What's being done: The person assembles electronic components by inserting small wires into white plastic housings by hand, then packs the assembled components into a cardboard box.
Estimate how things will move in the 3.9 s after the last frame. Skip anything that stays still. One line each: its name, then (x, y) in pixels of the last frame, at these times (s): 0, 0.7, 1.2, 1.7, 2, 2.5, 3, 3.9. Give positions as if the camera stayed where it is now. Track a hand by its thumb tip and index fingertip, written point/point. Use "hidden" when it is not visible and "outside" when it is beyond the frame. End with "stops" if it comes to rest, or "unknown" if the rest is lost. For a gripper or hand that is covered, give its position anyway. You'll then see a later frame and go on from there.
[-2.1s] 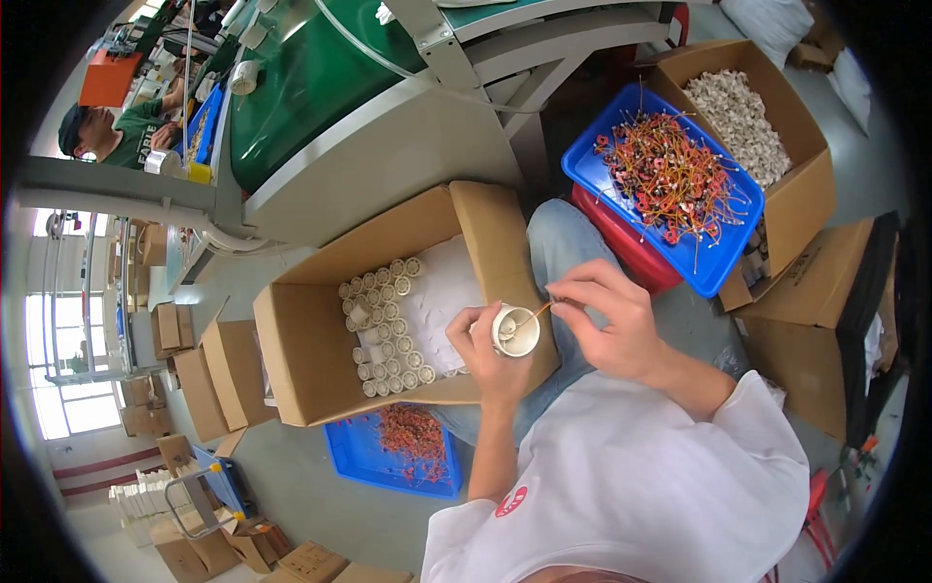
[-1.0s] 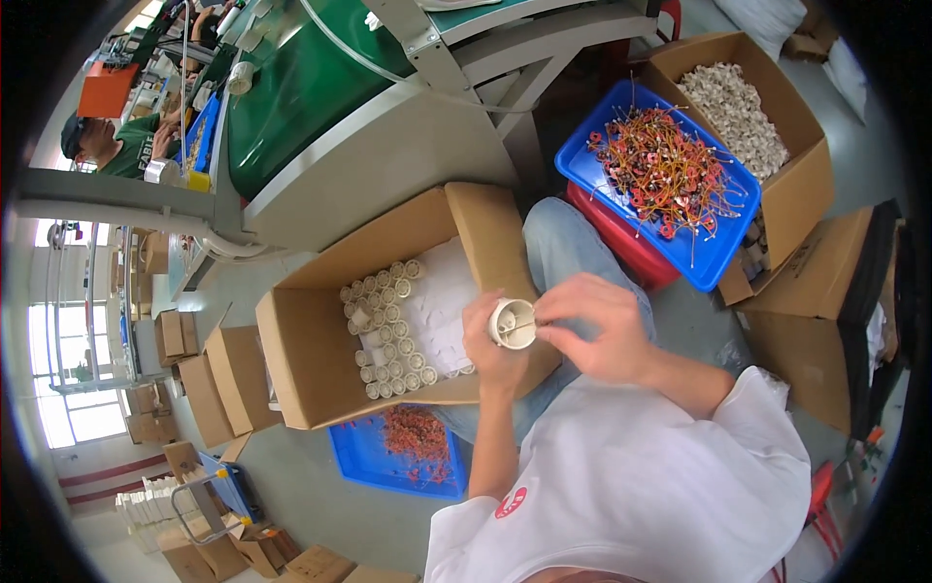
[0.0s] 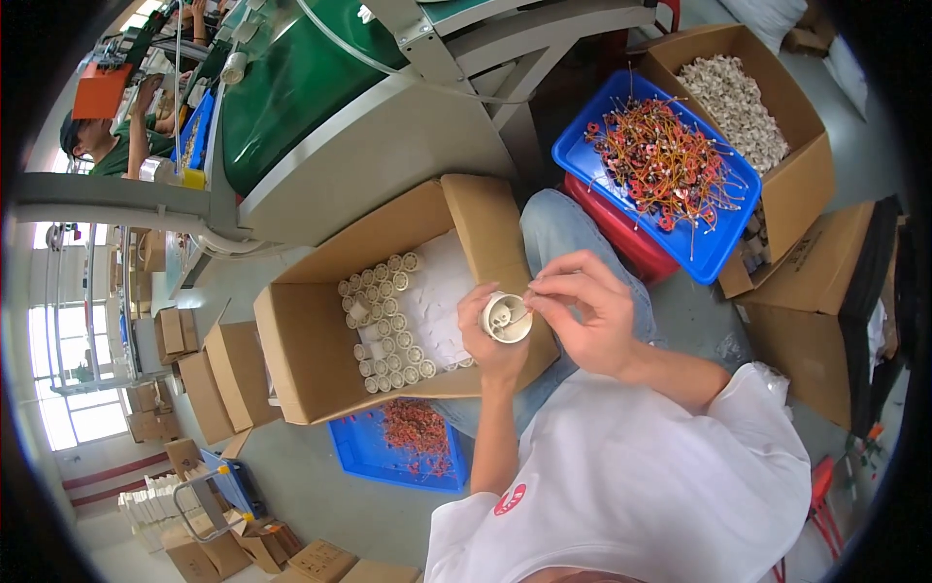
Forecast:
white plastic housing: (507, 318) (520, 308) (515, 315) (526, 319) (525, 314) (320, 188) (222, 117) (210, 99)
small orange wire component: (521, 312) (524, 307) (514, 316) (522, 320) (522, 318) (382, 222) (322, 188) (253, 150)
left hand: (530, 301)/(486, 295) (533, 303)/(515, 279) (537, 312)/(514, 288) (542, 316)/(521, 293) (541, 305)/(519, 288) (394, 199)/(348, 182) (245, 122)/(218, 139) (423, 290)/(401, 273)
right hand: (537, 302)/(536, 288) (531, 314)/(517, 301) (528, 322)/(517, 310) (529, 324)/(520, 314) (530, 319)/(522, 310) (575, 253)/(569, 220) (612, 239)/(608, 217) (607, 139)/(613, 136)

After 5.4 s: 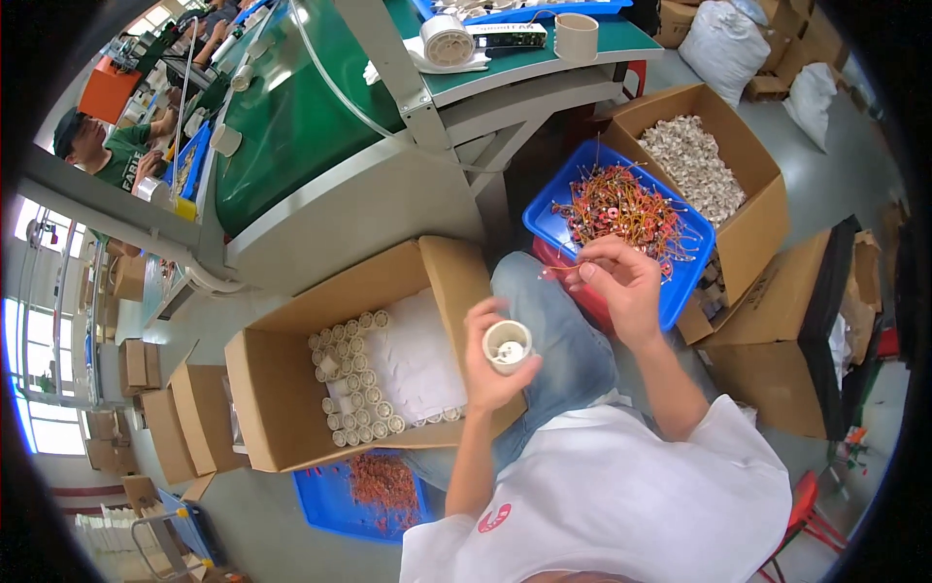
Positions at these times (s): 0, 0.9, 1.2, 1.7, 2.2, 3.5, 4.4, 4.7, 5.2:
white plastic housing: (507, 345) (573, 342) (512, 344) (497, 367) (497, 384) (497, 361) (504, 367) (507, 374) (493, 356)
small orange wire component: (568, 270) (594, 307) (533, 318) (498, 332) (513, 314) (505, 361) (502, 368) (504, 377) (493, 361)
left hand: (535, 348)/(503, 317) (591, 364)/(571, 321) (486, 363)/(520, 296) (484, 387)/(477, 297) (517, 401)/(485, 343) (511, 362)/(489, 338) (523, 365)/(502, 346) (527, 373)/(506, 352) (515, 368)/(491, 336)
right hand: (585, 267)/(581, 255) (637, 250)/(629, 239) (659, 237)/(669, 216) (511, 349)/(502, 330) (541, 311)/(536, 293) (516, 370)/(505, 356) (512, 375)/(502, 363) (512, 379)/(503, 372) (510, 363)/(499, 349)

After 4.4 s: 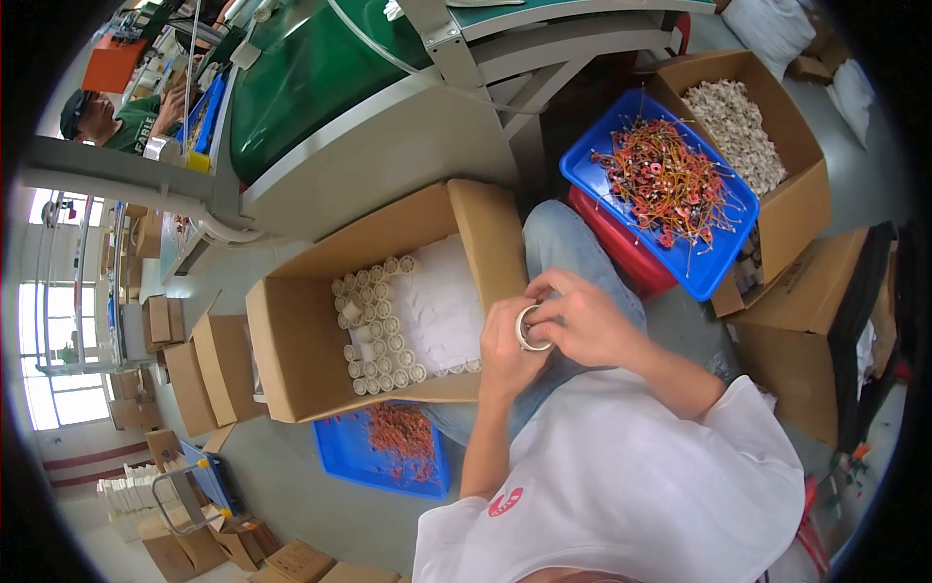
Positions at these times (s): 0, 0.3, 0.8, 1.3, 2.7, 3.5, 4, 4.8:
white plastic housing: (534, 328) (538, 336) (524, 315) (225, 98) (240, 73) stops
small orange wire component: (532, 326) (535, 336) (523, 317) hidden (258, 82) stops
white plastic housing: hidden hidden hidden hidden (421, 290) (523, 351) (479, 336) (508, 330)
small orange wire component: hidden hidden hidden hidden (738, 213) (554, 307) (555, 290) (507, 332)
left hand: (553, 326)/(533, 304) (558, 334)/(537, 311) (545, 328)/(522, 292) (249, 96)/(212, 104) (426, 294)/(418, 292) (560, 369)/(532, 332) (510, 330)/(472, 309) (524, 325)/(500, 302)
right hand: (542, 335)/(531, 322) (541, 340)/(532, 331) (541, 323)/(530, 307) (629, 266)/(626, 249) (747, 214)/(746, 189) (565, 301)/(553, 281) (588, 277)/(580, 255) (527, 335)/(515, 322)

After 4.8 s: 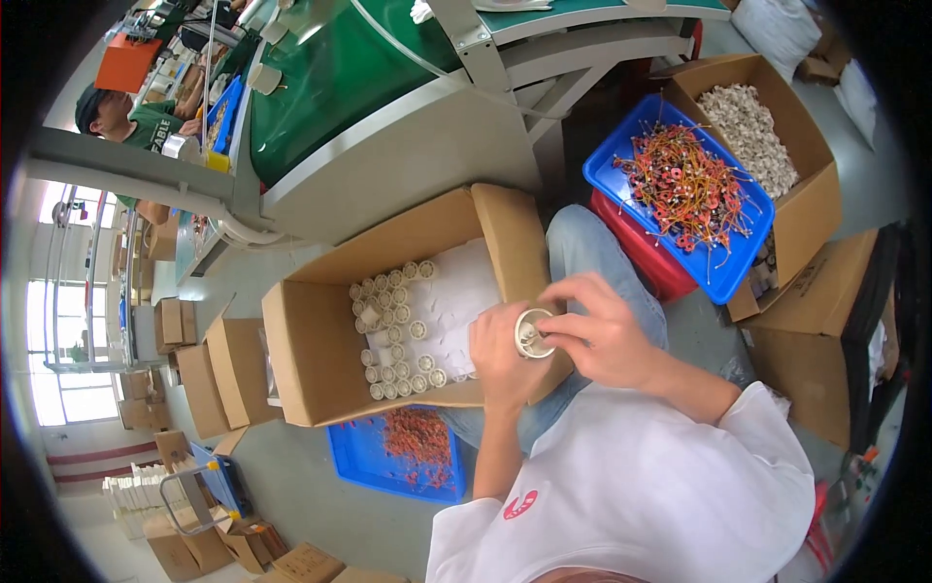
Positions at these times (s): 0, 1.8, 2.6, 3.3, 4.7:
white plastic housing: (534, 334) (310, 161) (274, 56) stops
small orange wire component: (536, 335) hidden hidden (282, 99) hidden
small orange wire component: hidden hidden hidden (739, 234) (766, 217)
left hand: (550, 329)/(527, 305) (354, 162)/(317, 152) (374, 267)/(361, 261) (432, 335)/(412, 317) (626, 341)/(616, 303)
right hand: (555, 337)/(545, 325) (621, 282)/(616, 255) (730, 211)/(730, 207) (741, 227)/(743, 220) (773, 213)/(772, 198)

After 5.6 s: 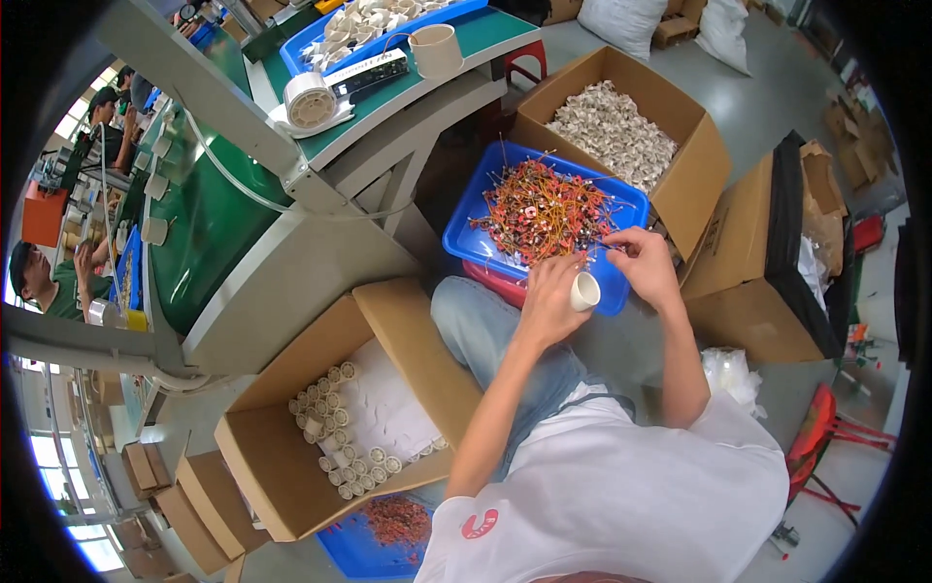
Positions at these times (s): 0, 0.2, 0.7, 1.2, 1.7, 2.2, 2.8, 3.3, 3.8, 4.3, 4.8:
white plastic housing: (584, 291) (589, 294) (588, 295) (528, 369) (464, 448) (442, 408) (439, 410) (432, 404) (432, 398) (429, 397) (445, 391)
small orange wire component: (601, 245) (601, 251) (615, 255) (533, 324) (472, 382) (454, 360) (445, 403) (443, 410) (445, 417) (444, 413) (436, 402)
left hand: (588, 305)/(582, 265) (588, 309)/(586, 264) (587, 314)/(592, 264) (558, 398)/(547, 361) (492, 484)/(483, 437) (454, 404)/(412, 392) (442, 393)/(401, 399) (431, 389)/(394, 395) (431, 383)/(396, 390) (428, 381)/(394, 388) (445, 382)/(415, 379)
right hand: (612, 253)/(608, 240) (612, 261)/(606, 247) (634, 270)/(619, 264) (559, 317)/(546, 305) (484, 360)/(464, 351) (478, 350)/(462, 326) (463, 404)/(447, 387) (466, 417)/(449, 399) (462, 428)/(446, 410) (465, 424)/(450, 404) (453, 410)/(440, 394)

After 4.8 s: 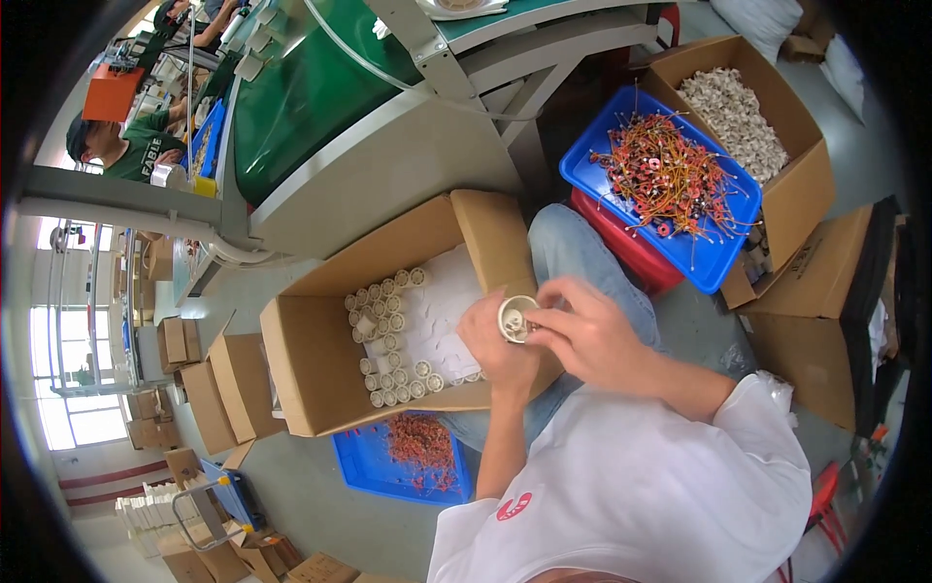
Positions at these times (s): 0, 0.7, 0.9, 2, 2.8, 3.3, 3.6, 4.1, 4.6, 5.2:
white plastic housing: (518, 319) (541, 326) (543, 329) (269, 144) hidden hidden (238, 126) stops
white plastic housing: hidden hidden hidden hidden hidden (393, 326) (401, 332) (486, 320) (530, 348) (526, 372)
small orange wire component: hidden hidden hidden hidden (732, 215) (758, 242) (776, 207) (588, 275) (561, 310) (555, 325)
left hand: (531, 307)/(504, 295) (560, 318)/(535, 299) (560, 320)/(535, 300) (281, 145)/(253, 147) (392, 322)/(374, 315) (415, 328)/(396, 321) (414, 322)/(400, 316) (466, 343)/(481, 298) (564, 354)/(536, 328) (560, 389)/(543, 357)
right hand: (539, 337)/(531, 316) (548, 334)/(540, 321) (550, 332)/(540, 323) (660, 223)/(659, 200) (730, 217)/(730, 197) (763, 240)/(764, 223) (780, 216)/(783, 193) (603, 277)/(589, 262) (579, 306)/(566, 294) (570, 315)/(562, 308)

